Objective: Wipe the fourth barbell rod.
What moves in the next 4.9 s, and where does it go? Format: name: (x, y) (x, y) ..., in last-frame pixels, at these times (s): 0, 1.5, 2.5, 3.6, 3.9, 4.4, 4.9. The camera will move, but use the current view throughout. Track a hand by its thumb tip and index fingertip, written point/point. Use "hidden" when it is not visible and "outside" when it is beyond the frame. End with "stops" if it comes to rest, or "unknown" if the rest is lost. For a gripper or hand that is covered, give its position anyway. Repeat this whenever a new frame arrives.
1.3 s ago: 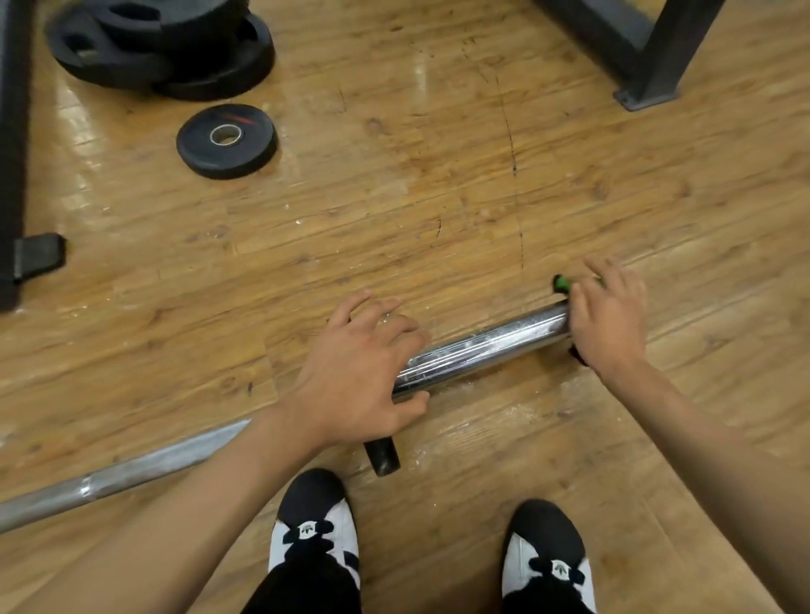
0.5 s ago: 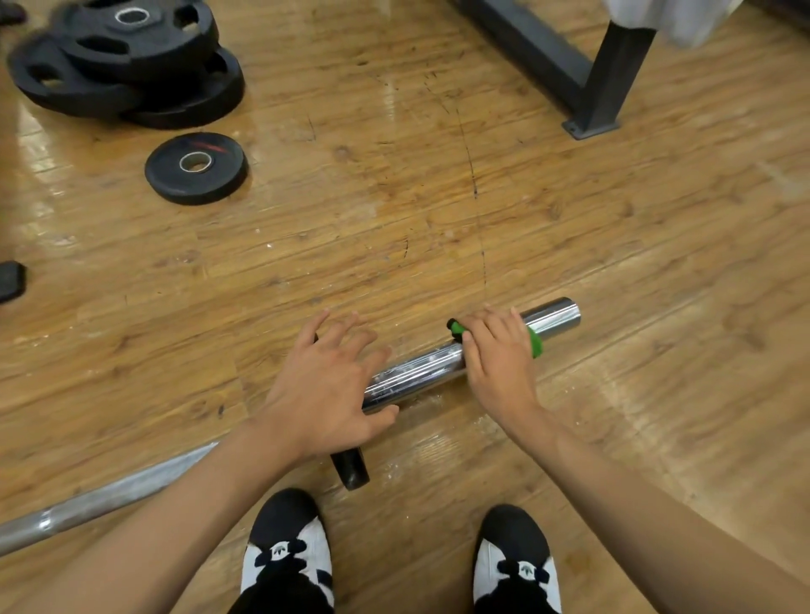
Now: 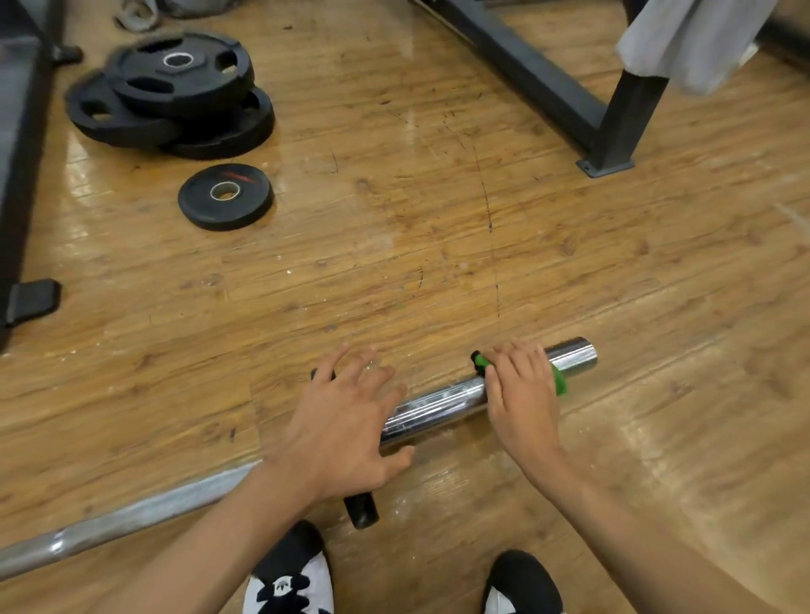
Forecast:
green cloth with black trim: (521, 371) (550, 349) (514, 366) (451, 347) (523, 297) (509, 279) (500, 271)
steel barbell with a small black plate: (364, 429) (351, 420) (359, 424) (344, 388) (337, 365) (332, 335) (326, 321)
left hand: (415, 451)/(394, 397) (399, 420)/(392, 387) (407, 438)/(392, 403) (378, 391)/(360, 370) (369, 360)/(346, 344) (359, 326)/(336, 312) (348, 310)/(327, 295)
right hand: (495, 367)/(490, 355) (527, 351)/(528, 335) (482, 360)/(476, 354) (445, 362)/(439, 337) (512, 304)/(514, 292) (490, 283)/(494, 271) (483, 273)/(489, 259)

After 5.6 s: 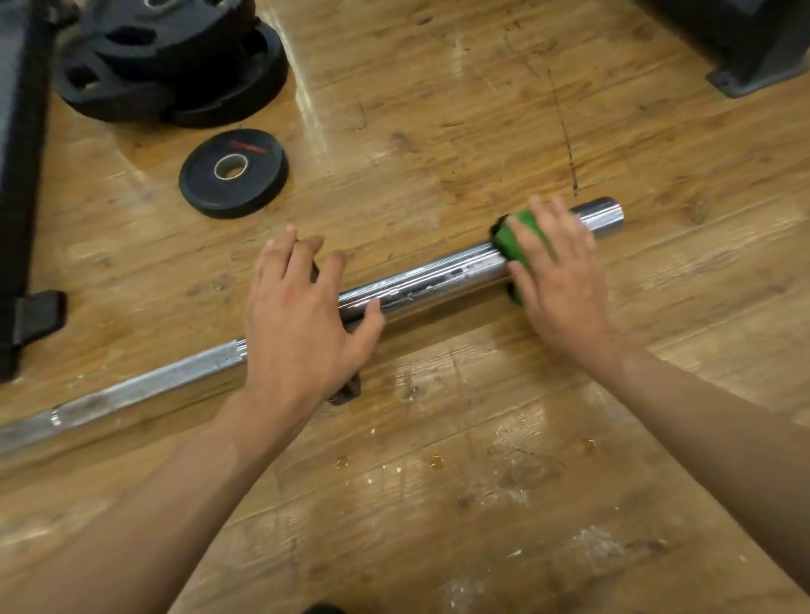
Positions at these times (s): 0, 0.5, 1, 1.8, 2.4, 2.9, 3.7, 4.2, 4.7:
green cloth with black trim: (525, 241) (522, 255) (544, 291) (581, 425) (592, 491) (541, 508) (715, 448) (637, 436) (565, 415)
steel barbell with a small black plate: (332, 311) (333, 330) (342, 384) (361, 530) (388, 606) (388, 613) outside (368, 605) (360, 544)
left hand: (366, 297)/(331, 263) (376, 336)/(340, 281) (366, 350)/(341, 307) (436, 530)/(402, 424) outside/(426, 531) outside/(442, 534) outside/(410, 545) outside/(360, 497) (430, 557)/(376, 448)
right hand: (512, 253)/(516, 210) (508, 263)/(513, 230) (527, 291)/(531, 272) (522, 417)/(515, 400) (530, 507)/(518, 459) (491, 525)/(481, 488) (676, 439)/(670, 438) (597, 432)/(593, 399) (519, 416)/(513, 378)

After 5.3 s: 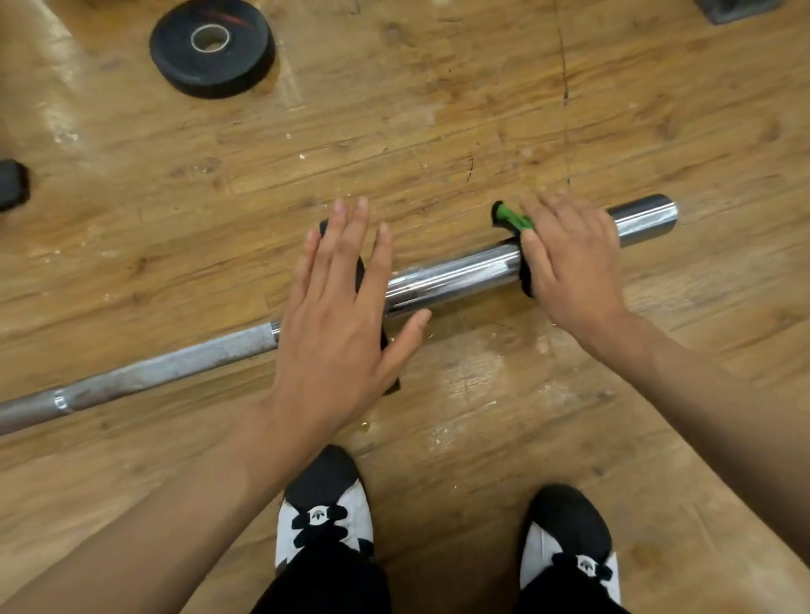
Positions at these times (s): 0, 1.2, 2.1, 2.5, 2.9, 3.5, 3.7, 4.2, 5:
green cloth with black trim: (532, 230) (542, 170) (500, 229) (603, 217) (481, 315) (485, 369) (563, 338) (524, 338) (448, 298)
steel barbell with a small black plate: (364, 301) (347, 229) (356, 271) (364, 313) (378, 355) (396, 414) (397, 412) (391, 396) (373, 330)
left hand: (416, 291)/(379, 222) (385, 195)/(353, 151) (436, 317)/(395, 244) (394, 313)/(382, 261) (419, 359)/(391, 286) (430, 403)/(403, 319) (427, 403)/(403, 322) (412, 367)/(385, 291) (398, 304)/(363, 227)
right hand: (529, 228)/(528, 193) (531, 180)/(543, 142) (450, 229)/(453, 212) (614, 214)/(610, 213) (414, 320)/(411, 298) (420, 397)/(411, 354) (525, 348)/(516, 318) (498, 354)/(488, 314) (442, 315)/(410, 282)

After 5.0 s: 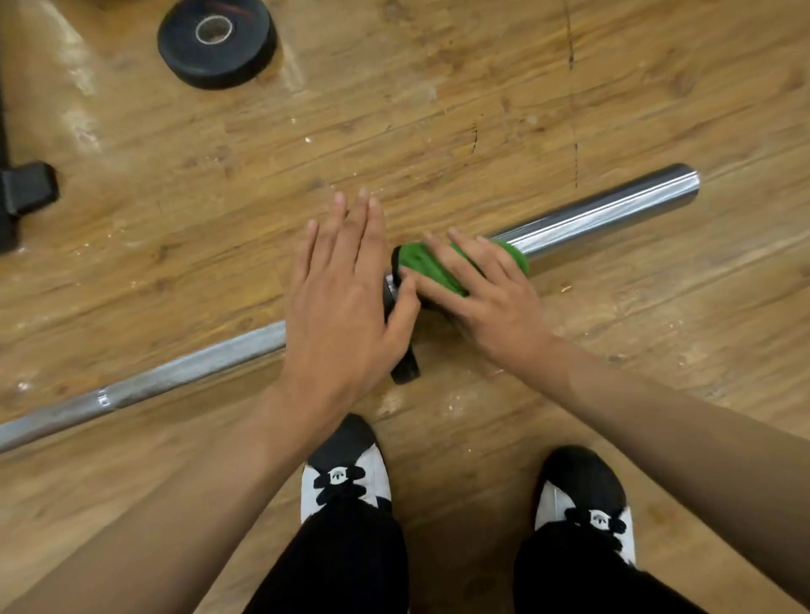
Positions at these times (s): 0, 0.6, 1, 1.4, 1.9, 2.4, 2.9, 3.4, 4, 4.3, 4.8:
green cloth with black trim: (453, 266) (497, 198) (456, 194) (408, 188) (528, 160) (623, 165) (552, 257) (505, 333) (470, 306) (603, 225) (505, 198)
steel barbell with a small black plate: (380, 295) (360, 243) (355, 223) (346, 202) (352, 213) (368, 270) (391, 328) (410, 375) (394, 337) (390, 314) (362, 247)
left hand: (402, 268)/(365, 196) (359, 197)/(331, 151) (360, 189)/(319, 133) (342, 153)/(316, 113) (360, 198)/(324, 143) (393, 264)/(371, 212) (439, 351)/(426, 302) (444, 374)/(440, 325) (408, 281)/(409, 251) (435, 338)/(408, 266) (395, 244)/(378, 197)
right hand: (449, 283)/(414, 250) (487, 210)/(475, 172) (458, 209)/(434, 172) (380, 215)/(362, 167) (477, 149)/(484, 148) (589, 166)/(594, 165) (507, 275)/(504, 247) (452, 364)/(440, 324) (428, 330)/(416, 287) (574, 237)/(566, 206) (474, 219)/(468, 175)

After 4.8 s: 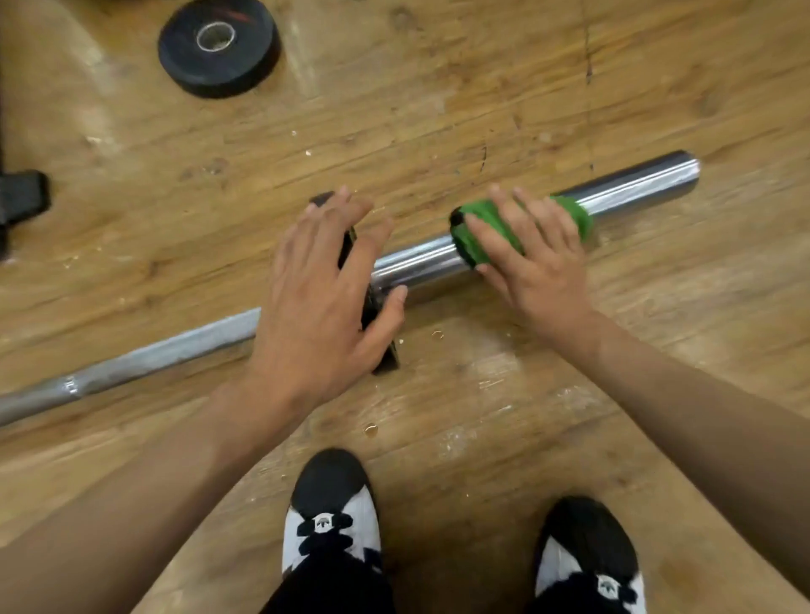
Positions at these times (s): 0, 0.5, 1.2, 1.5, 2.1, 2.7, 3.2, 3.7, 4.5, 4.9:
green cloth with black trim: (513, 228) (404, 181) (408, 122) (530, 106) (416, 211) (484, 285) (700, 285) (613, 333) (657, 282) (502, 312)
steel barbell with a small black plate: (354, 281) (337, 203) (313, 143) (312, 160) (331, 226) (359, 328) (381, 403) (390, 423) (390, 402) (375, 369)
left hand: (390, 280)/(374, 227) (365, 189)/(324, 123) (362, 137)/(291, 47) (378, 180)/(308, 91) (366, 228)/(314, 153) (408, 292)/(358, 222) (453, 371)/(406, 307) (467, 423)/(427, 360) (431, 395)/(404, 339) (409, 331)/(385, 279)
right hand: (479, 248)/(474, 201) (377, 210)/(356, 161) (373, 141)/(362, 94) (507, 129)/(510, 82) (407, 214)/(401, 187) (424, 285)/(426, 267) (673, 266)/(655, 276) (572, 341)/(567, 310) (665, 270)/(658, 273) (423, 322)/(438, 304)

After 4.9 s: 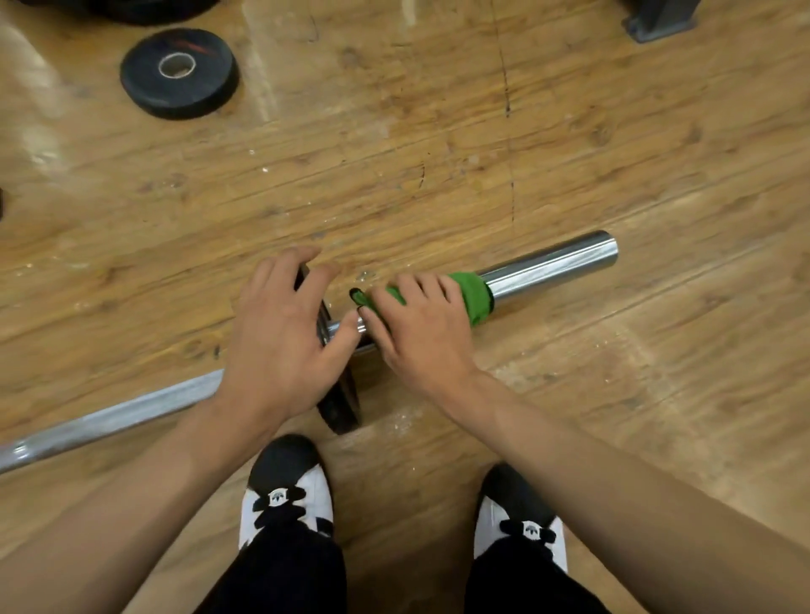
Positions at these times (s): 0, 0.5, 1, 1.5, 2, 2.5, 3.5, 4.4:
green cloth with black trim: (433, 297) (384, 263) (153, 289) (254, 299) (222, 290) (241, 294) (240, 301) (236, 280)
steel barbell with a small black plate: (321, 344) (287, 322) (262, 312) (195, 332) (189, 334) (190, 340) (190, 344) (179, 323)
left hand: (349, 308)/(330, 269) (246, 332)/(207, 258) (145, 349)/(124, 298) (153, 349)/(147, 327) (159, 352)/(146, 333) (156, 358)/(145, 336) (171, 371)/(141, 334) (170, 346)/(141, 313)
right hand: (365, 307)/(380, 293) (346, 261)/(380, 240) (102, 328)/(143, 262) (219, 316)/(237, 307) (180, 272)/(209, 289) (205, 310)/(222, 289) (240, 326)/(239, 305) (226, 302)/(223, 284)

